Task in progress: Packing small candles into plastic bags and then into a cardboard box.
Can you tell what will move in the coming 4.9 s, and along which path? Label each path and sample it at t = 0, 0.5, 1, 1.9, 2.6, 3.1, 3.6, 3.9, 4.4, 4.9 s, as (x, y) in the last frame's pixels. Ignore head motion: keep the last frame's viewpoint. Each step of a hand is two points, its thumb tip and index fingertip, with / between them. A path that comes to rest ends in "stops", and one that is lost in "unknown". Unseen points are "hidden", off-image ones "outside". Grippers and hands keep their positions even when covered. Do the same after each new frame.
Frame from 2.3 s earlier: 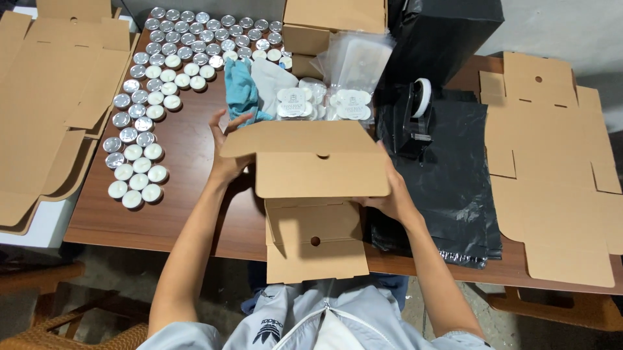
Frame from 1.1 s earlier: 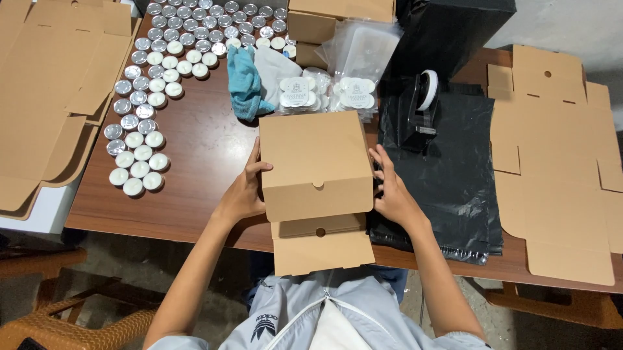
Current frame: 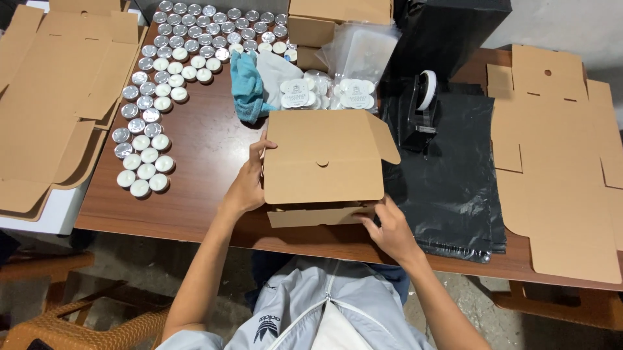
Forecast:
left hand: (286, 185)/(274, 149) (276, 169)/(274, 136) (293, 174)/(265, 132) (298, 206)/(296, 198) (312, 226)/(308, 213) (322, 228)/(317, 203) (280, 148)/(282, 136) (275, 135)/(274, 139) (272, 127)/(240, 119) (269, 126)/(258, 118)
right hand: (358, 215)/(360, 201) (365, 186)/(368, 174) (345, 191)/(354, 181) (337, 204)/(347, 195) (395, 135)/(397, 120) (397, 134)/(387, 105) (388, 147)/(388, 107) (385, 154)/(379, 122) (382, 147)/(394, 116) (360, 154)/(371, 142)

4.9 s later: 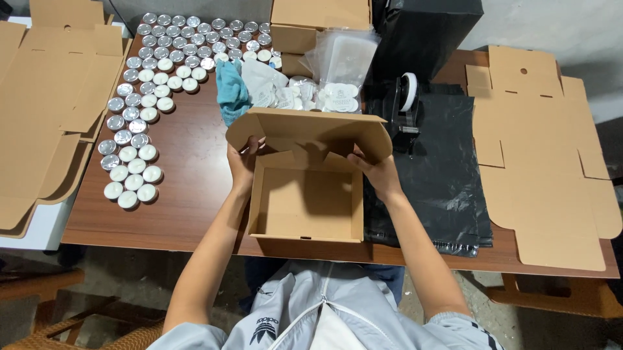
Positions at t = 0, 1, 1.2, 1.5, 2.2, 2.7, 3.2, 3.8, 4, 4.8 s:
brown cardboard mailer box: (308, 177) (317, 190) (325, 182) (397, 176) (493, 162) (486, 159) (485, 148) (476, 141) stops
left hand: (257, 133)/(247, 125) (275, 151)/(276, 144) (292, 142)/(291, 138) (361, 118)/(343, 125) (448, 131)/(457, 103) (434, 149)/(445, 102) (427, 132)/(423, 97) (406, 116)/(408, 93) (358, 113)/(363, 97) (346, 127)/(345, 102)
right hand: (348, 156)/(359, 144) (361, 150)/(375, 132) (371, 147)/(389, 132) (441, 151)/(461, 138) (530, 131)/(545, 129) (530, 152)/(537, 141) (528, 161)/(537, 150) (541, 157)/(532, 151) (545, 161)/(536, 152) (537, 169)/(559, 165)

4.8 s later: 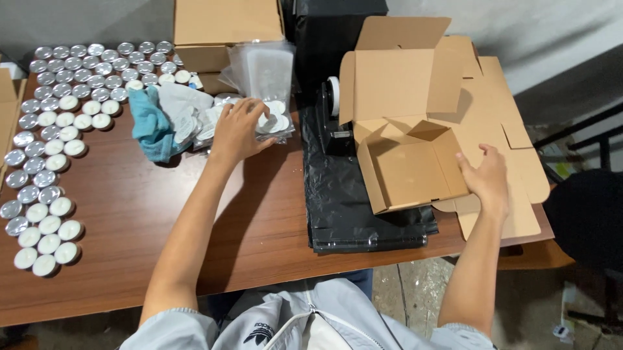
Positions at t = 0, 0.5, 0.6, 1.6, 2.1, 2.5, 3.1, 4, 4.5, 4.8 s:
brown cardboard mailer box: (405, 136) (406, 142) (409, 142) (417, 147) (415, 147) (416, 147) (430, 175) (237, 201) (216, 184) (212, 186)
labelled plastic bag of candles: (271, 118) (283, 117) (313, 125) (191, 209) stops
left hand: (273, 140)/(265, 115) (284, 142)/(278, 98) (310, 150)/(311, 103) (382, 194)/(374, 179) (363, 119)/(336, 75) (348, 89)/(341, 81) (374, 222)/(385, 133) (203, 256)/(172, 164) (191, 238)/(140, 184) (178, 217)/(139, 188)
right hand: (458, 154)/(477, 146) (441, 169)/(460, 164) (449, 164)/(467, 161) (438, 149)/(463, 132) (434, 149)/(461, 122) (440, 147)/(453, 124) (452, 153)/(458, 141) (280, 158)/(282, 148) (282, 164)/(304, 129) (274, 169)/(282, 140)

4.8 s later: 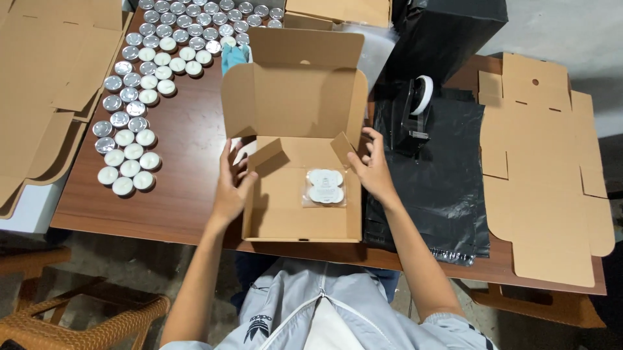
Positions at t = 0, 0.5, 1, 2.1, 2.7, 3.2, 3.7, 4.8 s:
brown cardboard mailer box: (302, 156) (246, 149) (239, 157) (244, 141) (247, 136) (243, 138) (244, 134) (237, 136)
stack of bagged candles: (347, 102) (347, 102) (347, 102) (347, 102) (348, 106) (347, 110) (402, 175) (416, 176)
left hand: (255, 177)/(228, 141) (199, 160)/(192, 142) (191, 150)/(188, 129) (198, 149)/(189, 124) (251, 196)/(240, 174) (289, 226)/(297, 205) (289, 226)/(296, 197) (287, 227)/(290, 201)
right hand: (350, 155)/(365, 128) (309, 153)/(315, 111) (285, 130)/(296, 108) (311, 133)/(315, 122) (343, 134)/(341, 90) (345, 140)/(344, 92) (404, 202)/(400, 153) (301, 130)/(303, 103)

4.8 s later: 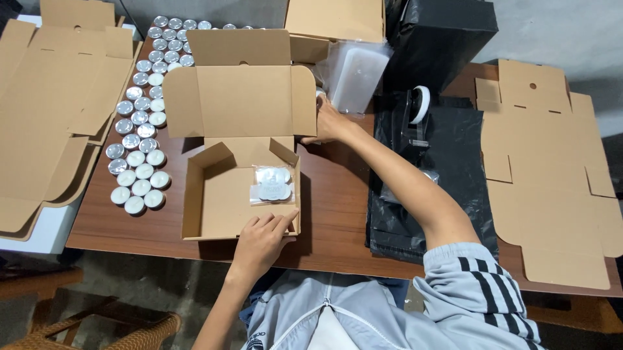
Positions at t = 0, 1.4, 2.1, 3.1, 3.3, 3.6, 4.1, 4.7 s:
brown cardboard mailer box: (241, 154) (245, 155) (235, 156) (230, 158) (232, 160) (233, 174) (234, 169) (229, 167)
clear bag of white candles: (322, 109) (334, 144) stops
left hand: (293, 239)/(295, 214) (295, 240)/(297, 214) (291, 235)/(291, 215) (289, 234)/(289, 214) (289, 232)/(290, 214) (290, 233)/(291, 214) (290, 234)/(289, 203) (239, 242)/(196, 181)
right hand: (303, 144)/(304, 119) (329, 164)/(329, 125) (297, 140)/(297, 106) (298, 135)/(286, 98) (294, 129)/(281, 100) (286, 123)/(275, 109) (292, 129)/(273, 114) (305, 125)/(289, 117)

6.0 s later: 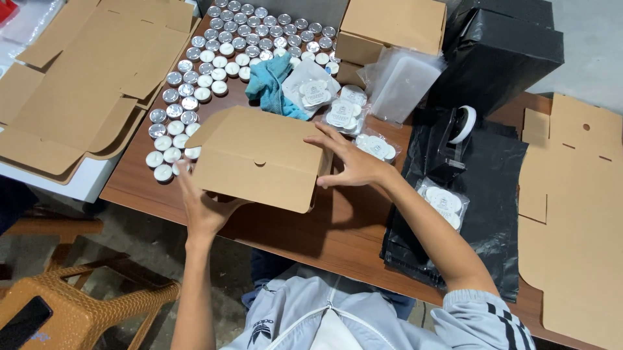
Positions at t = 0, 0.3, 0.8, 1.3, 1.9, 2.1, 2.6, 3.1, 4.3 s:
brown cardboard mailer box: (260, 160) (264, 173) (269, 176) (269, 174) (271, 176) (271, 176) (271, 176) (273, 177) (293, 177)
clear bag of white candles: (376, 148) (376, 148) (376, 148) (376, 148) (376, 148) (376, 148) (376, 148) (374, 159) (454, 202)
clear bag of white candles: (343, 115) (343, 115) (343, 115) (343, 115) (343, 115) (342, 120) (374, 130) (372, 153) (463, 197)
clear bag of white candles: (313, 93) (313, 93) (315, 97) (320, 91) (337, 115) (341, 115) (374, 124) (368, 150) (449, 195)
left hand: (249, 200)/(174, 158) (236, 198)/(195, 156) (235, 186)/(225, 173) (236, 185)/(223, 172) (237, 186)/(225, 172) (236, 187)/(224, 173) (235, 188)/(226, 172) (236, 187)/(226, 172) (259, 192)/(246, 175)
right hand: (318, 189)/(304, 142) (320, 205)/(304, 159) (322, 109)/(315, 83) (322, 114)/(325, 78) (339, 142)/(337, 103) (342, 138)/(345, 96) (366, 150)/(378, 114) (371, 177)/(363, 124) (450, 224)/(447, 160)

